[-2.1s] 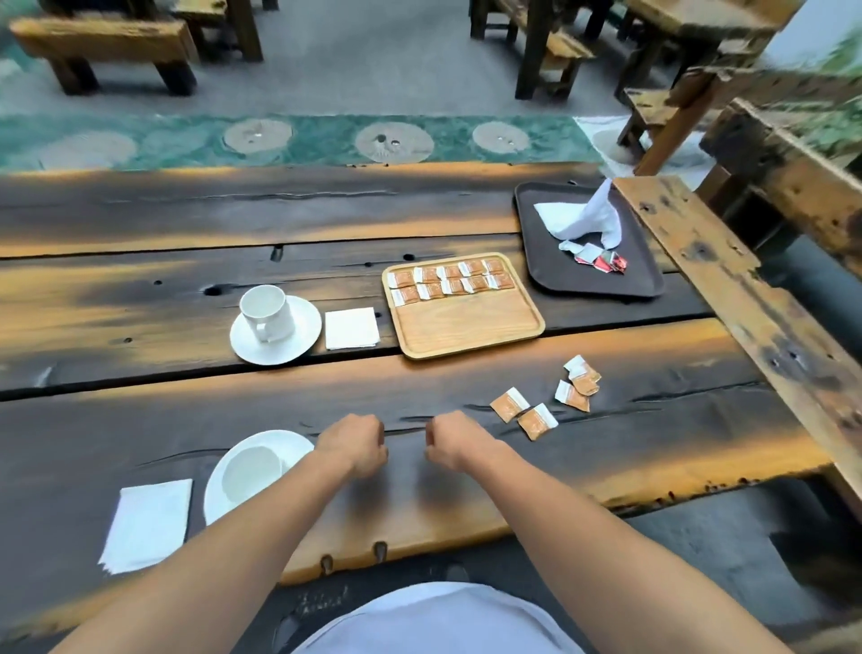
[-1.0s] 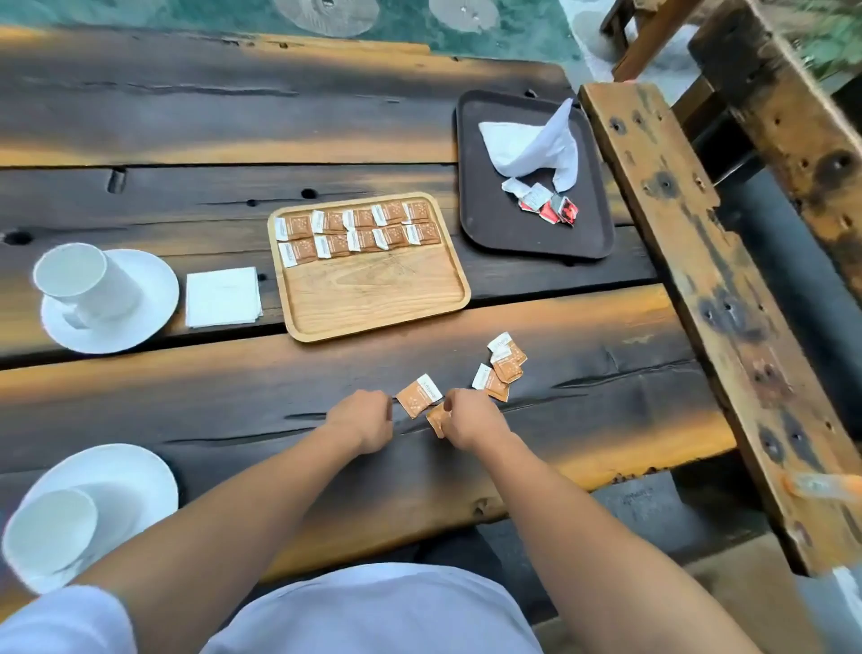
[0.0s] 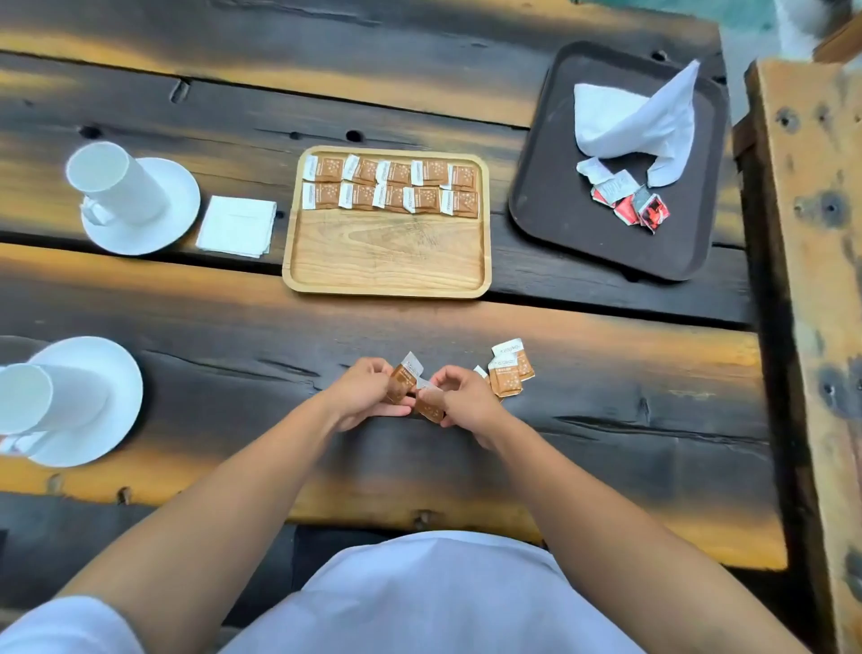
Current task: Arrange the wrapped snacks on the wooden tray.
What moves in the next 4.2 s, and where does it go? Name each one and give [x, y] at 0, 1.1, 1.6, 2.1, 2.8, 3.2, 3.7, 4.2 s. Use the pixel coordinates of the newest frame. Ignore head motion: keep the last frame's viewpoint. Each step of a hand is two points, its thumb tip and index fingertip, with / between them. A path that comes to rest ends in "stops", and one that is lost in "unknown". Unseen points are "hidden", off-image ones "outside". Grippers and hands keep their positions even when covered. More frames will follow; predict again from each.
brown and white snack packet: [404, 375] [393, 396] hidden hidden hidden hidden hidden hidden
brown and white snack packet: [430, 403] [414, 389] [404, 407] [410, 403] [401, 409] [401, 417] hidden hidden
brown and white snack packet: [481, 373] [481, 373] [481, 373] [477, 387] [466, 393] [419, 397] [407, 422] [400, 417]
left hand: [401, 392]/[395, 382] [413, 358]/[441, 372] [428, 364]/[435, 388] [423, 352]/[450, 391] [417, 355]/[432, 386] [415, 352]/[447, 391] [437, 386]/[437, 408] [422, 372]/[430, 400]
right hand: [419, 393]/[428, 392] [410, 369]/[418, 368] [461, 355]/[462, 343] [480, 405]/[486, 372] [477, 387]/[485, 389] [422, 391]/[434, 394] [501, 371]/[503, 367] [505, 365]/[515, 357]

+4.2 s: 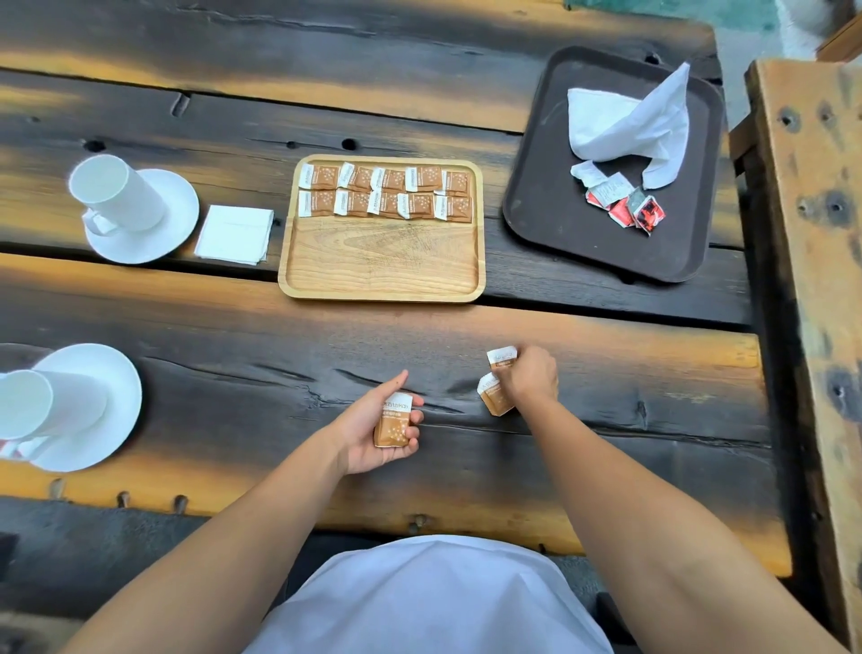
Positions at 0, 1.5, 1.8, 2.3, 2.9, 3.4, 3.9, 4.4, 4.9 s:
brown and white snack packet: [393, 421] hidden hidden hidden hidden hidden hidden hidden [358, 240]
brown and white snack packet: [494, 394] [485, 389] [448, 379] [396, 417] [405, 380] [352, 316] [317, 233] [320, 223] [382, 208]
brown and white snack packet: [504, 360] [407, 410] [399, 404] hidden hidden hidden hidden hidden [371, 224]
left hand: [414, 375]/[422, 403] [418, 355]/[430, 398] [408, 350]/[425, 391] [410, 360]/[437, 402] [406, 388]/[414, 381] [345, 328]/[343, 321] [308, 256]/[315, 250] [305, 246]/[313, 242] [383, 265]/[394, 251]
right hand: [499, 368]/[509, 361] [482, 394]/[501, 379] [447, 377]/[458, 381] [396, 412]/[413, 404] [412, 380]/[424, 368] [363, 330]/[384, 321] [339, 250]/[347, 242] [339, 238]/[352, 235] [420, 239]/[421, 219]

